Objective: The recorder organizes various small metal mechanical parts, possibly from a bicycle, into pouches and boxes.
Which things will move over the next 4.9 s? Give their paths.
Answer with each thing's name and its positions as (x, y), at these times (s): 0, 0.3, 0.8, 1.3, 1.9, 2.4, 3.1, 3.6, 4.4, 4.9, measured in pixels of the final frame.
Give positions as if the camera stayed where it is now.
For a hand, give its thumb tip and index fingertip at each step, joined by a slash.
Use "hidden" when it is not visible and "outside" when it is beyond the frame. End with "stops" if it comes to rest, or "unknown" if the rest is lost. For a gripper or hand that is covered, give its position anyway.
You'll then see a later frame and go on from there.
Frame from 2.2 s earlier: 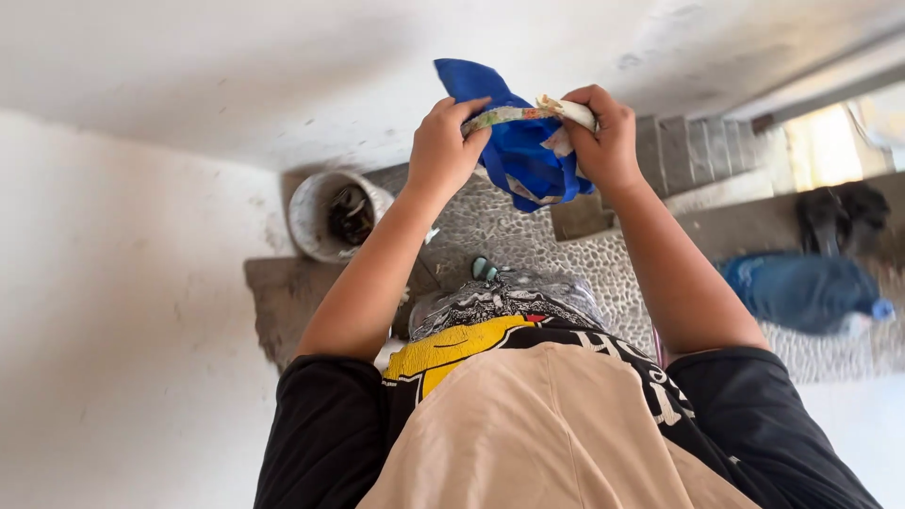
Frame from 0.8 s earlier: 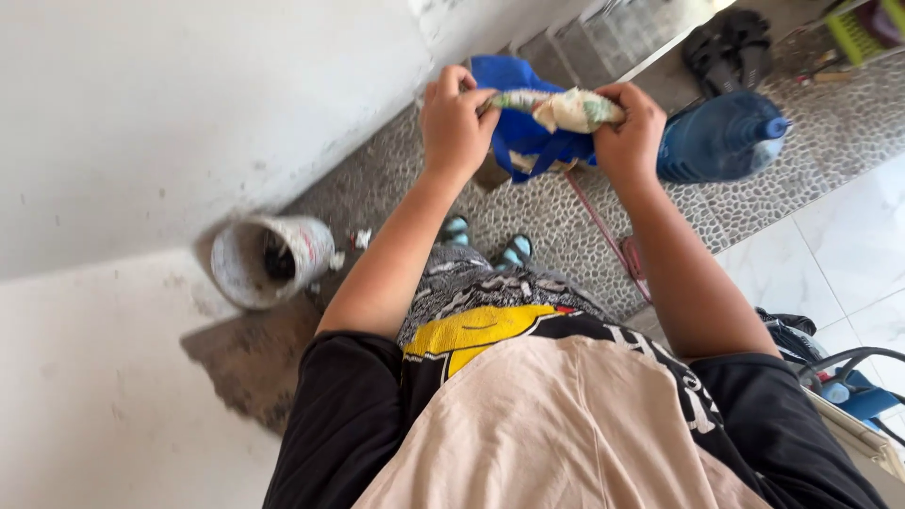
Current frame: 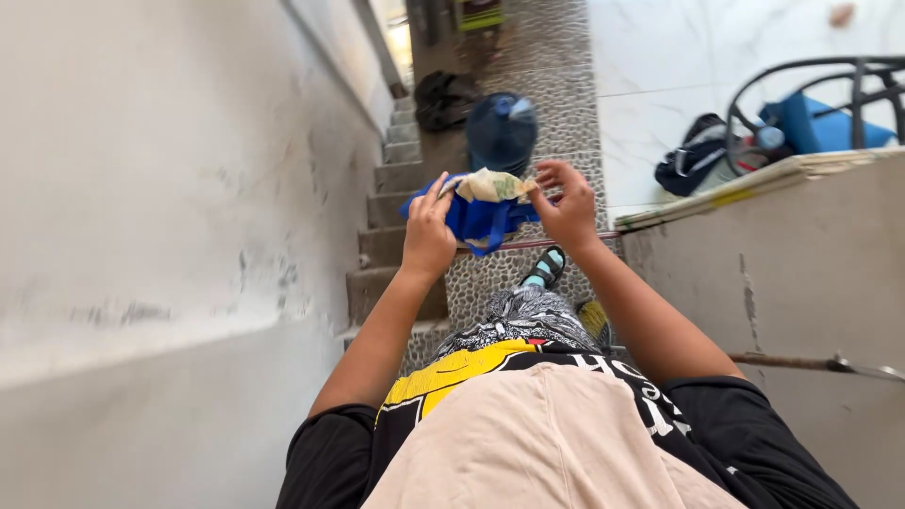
blue fabric bag: (478, 209) (565, 103) outside outside outside outside outside outside outside outside
left hand: (438, 221)/(453, 188) (532, 121)/(545, 79) (644, 24)/outside outside outside outside outside outside outside outside
right hand: (529, 185)/(536, 170) (606, 111)/(609, 97) (682, 44)/outside outside outside outside outside outside outside outside

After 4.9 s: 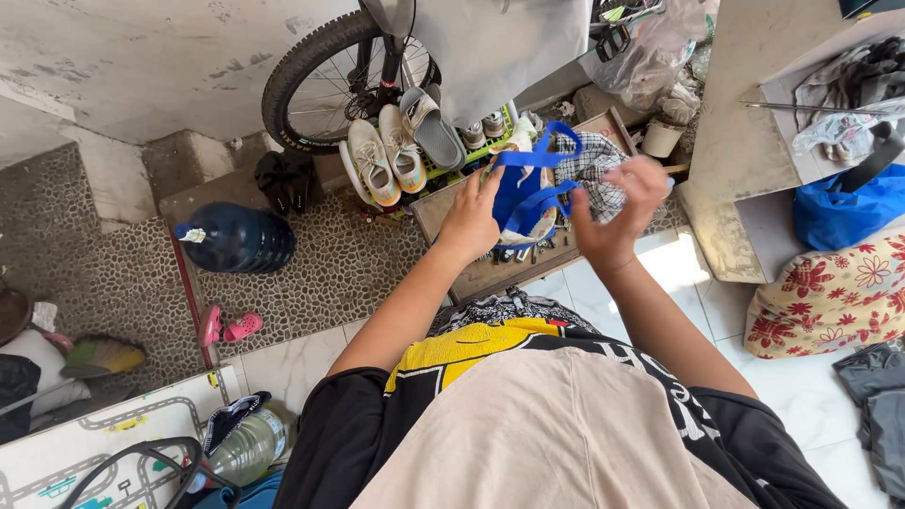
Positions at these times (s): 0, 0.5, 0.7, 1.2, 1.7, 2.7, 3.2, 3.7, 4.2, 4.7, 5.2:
blue fabric bag: (525, 195) (498, 225) (494, 227) (525, 215) (555, 216) (492, 198) (502, 198) (510, 199) (507, 205) (508, 215) (508, 218)
handful of small bolts and nuts: (548, 229) (548, 229) (548, 229) (548, 229) (548, 229) (548, 229) (546, 229) (549, 222) (553, 221) (556, 220) (538, 205)
left hand: (485, 219)/(498, 164) (494, 208)/(475, 167) (475, 199)/(456, 182) (483, 196)/(481, 205) (508, 221)/(520, 204) (468, 198)/(477, 150) (475, 196)/(489, 158) (482, 193)/(497, 160) (483, 203)/(495, 171) (482, 213)/(494, 180) (491, 215)/(501, 184)
right hand: (577, 188)/(601, 172) (517, 287)/(524, 250) (547, 253)/(547, 243) (573, 245)/(571, 230) (593, 236)/(592, 224) (549, 248)/(546, 205) (551, 244)/(546, 214) (542, 235)/(553, 202) (541, 230)/(548, 215) (558, 227)/(558, 218) (535, 213)/(534, 203)

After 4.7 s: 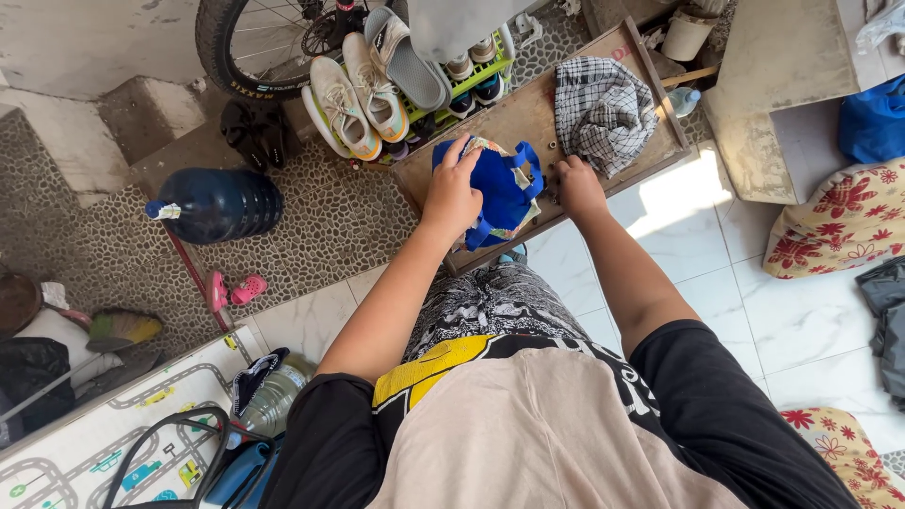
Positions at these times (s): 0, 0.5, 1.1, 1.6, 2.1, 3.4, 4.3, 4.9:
handful of small bolts and nuts: (557, 174) (534, 174) hidden hidden hidden hidden hidden hidden
left hand: (468, 191)/(479, 150) (479, 190)/(488, 152) (471, 191)/(479, 147) (473, 193)/(478, 148) (471, 194)/(479, 153) (478, 195)/(483, 154) (457, 195)/(456, 155) (460, 195)/(460, 155)
right hand: (560, 183)/(559, 173) (530, 185)/(529, 174) (575, 182)/(574, 169) (545, 204)/(551, 181) (552, 197)/(552, 188) (505, 185)/(509, 174) (554, 178)/(541, 157) (535, 208)/(527, 177)

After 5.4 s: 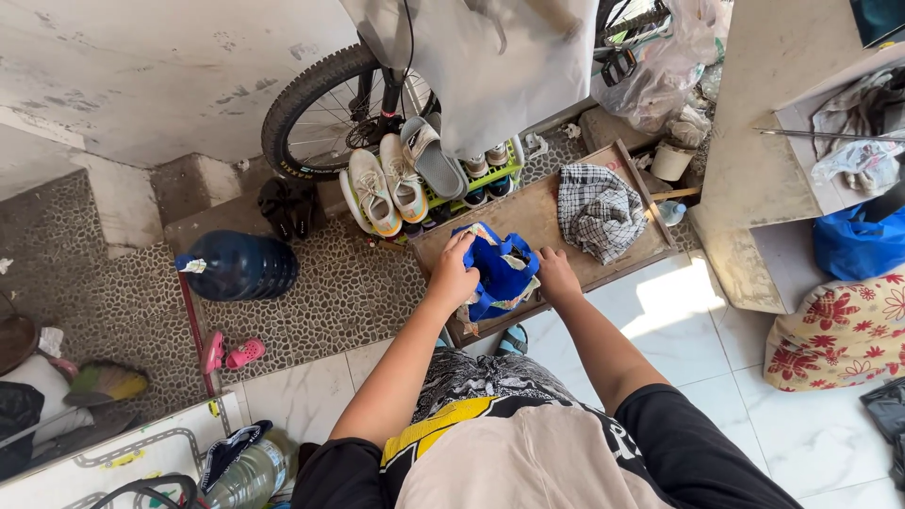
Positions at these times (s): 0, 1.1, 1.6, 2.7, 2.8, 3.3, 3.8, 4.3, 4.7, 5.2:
blue fabric bag: (498, 271) (508, 275) (507, 273) (506, 277) (501, 282) (494, 277) (481, 260) stops
few small metal nuts and screws: hidden hidden hidden hidden hidden hidden (542, 274) (533, 266) (527, 261) (543, 264)
left hand: (470, 268)/(472, 235) (483, 271)/(487, 239) (485, 269)/(488, 238) (484, 273)/(488, 240) (486, 273)/(488, 240) (478, 272)/(476, 238) (456, 259)/(447, 225) (454, 265)/(445, 231) stops
right hand: (543, 277)/(532, 261) (544, 256)/(545, 253) (542, 256)/(545, 252) (533, 241)/(531, 232) (507, 276)/(501, 270) (486, 272)/(480, 255) (553, 287)/(557, 264) (533, 271)/(529, 258) (533, 266)/(530, 260) (545, 265)/(543, 263)

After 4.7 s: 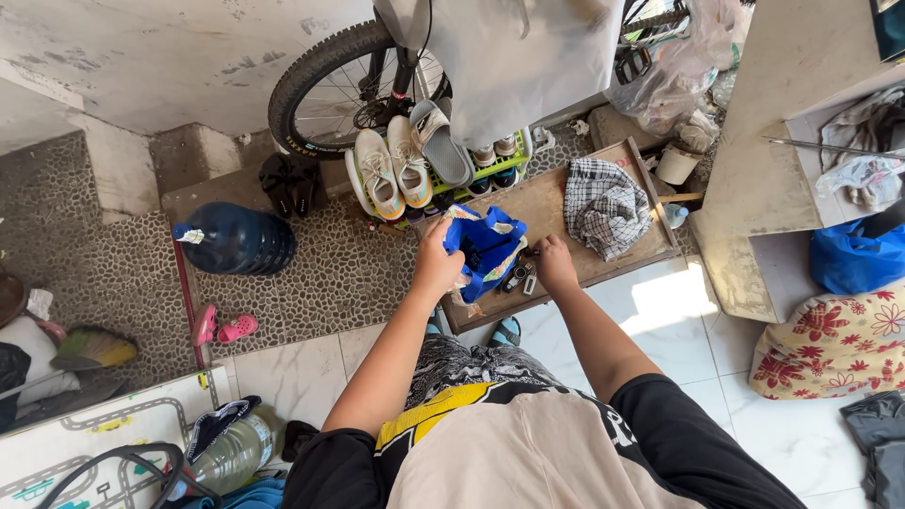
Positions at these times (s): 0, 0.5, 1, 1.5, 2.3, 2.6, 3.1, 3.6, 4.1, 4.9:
blue fabric bag: (485, 250) (489, 250) (490, 251) (491, 251) (488, 253) (485, 257) (473, 248) (456, 239) stops
few small metal nuts and screws: (532, 252) (548, 255) (548, 256) (547, 259) (541, 237) (489, 251) hidden hidden hidden hidden
bunch of black bicycle parts: (518, 277) (518, 277) (518, 277) (518, 277) (518, 277) (518, 277) (518, 277) (504, 258) (506, 251) (513, 249)
left hand: (455, 251)/(449, 216) (459, 250)/(453, 216) (463, 252)/(457, 217) (463, 252)/(458, 218) (462, 256)/(457, 221) (469, 257)/(465, 222) (452, 248)/(443, 212) (434, 242)/(427, 209) (429, 234)/(431, 202) (427, 232)/(432, 202)
right hand: (537, 257)/(535, 250) (549, 257)/(548, 255) (547, 259)/(545, 256) (543, 263)/(545, 258) (537, 237)/(541, 233) (491, 255)/(488, 247) (514, 235)/(519, 235) (475, 286)/(526, 241) (483, 263)/(510, 232) (497, 271)/(511, 235)

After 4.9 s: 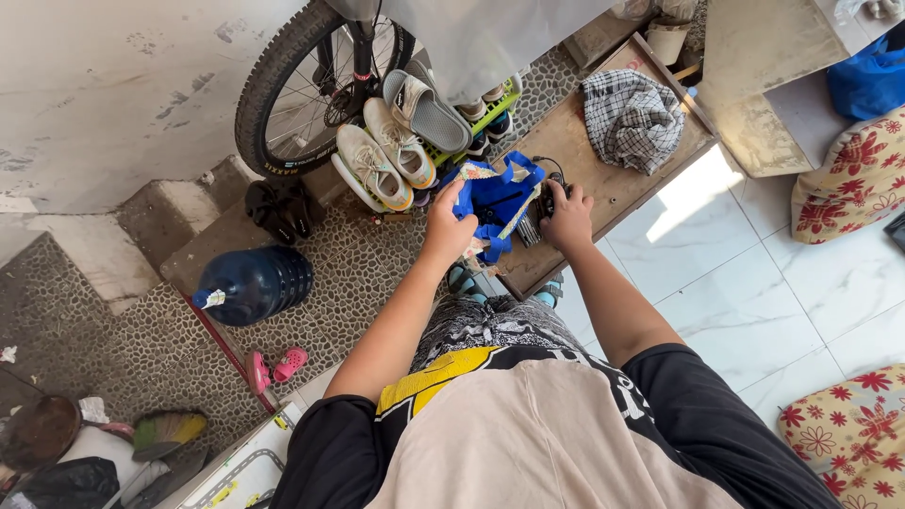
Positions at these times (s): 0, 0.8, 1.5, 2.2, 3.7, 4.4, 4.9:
bunch of black bicycle parts: (552, 195) (563, 183) (602, 160) (527, 220) hidden hidden hidden
black and silver metal clamp: hidden hidden (562, 227) hidden (554, 222) (548, 215) (550, 182)
left hand: (469, 214)/(461, 180) (476, 219)/(467, 184) (490, 216)/(480, 180) (510, 221)/(492, 179) (490, 217)/(470, 178) (478, 226)/(461, 185) (480, 225)/(464, 185)
right hand: (545, 224)/(548, 183) (563, 197)/(556, 175) (592, 176)/(614, 145) (526, 236)/(517, 207) (553, 237)/(564, 213) (553, 218)/(556, 207) (553, 190)/(551, 179)

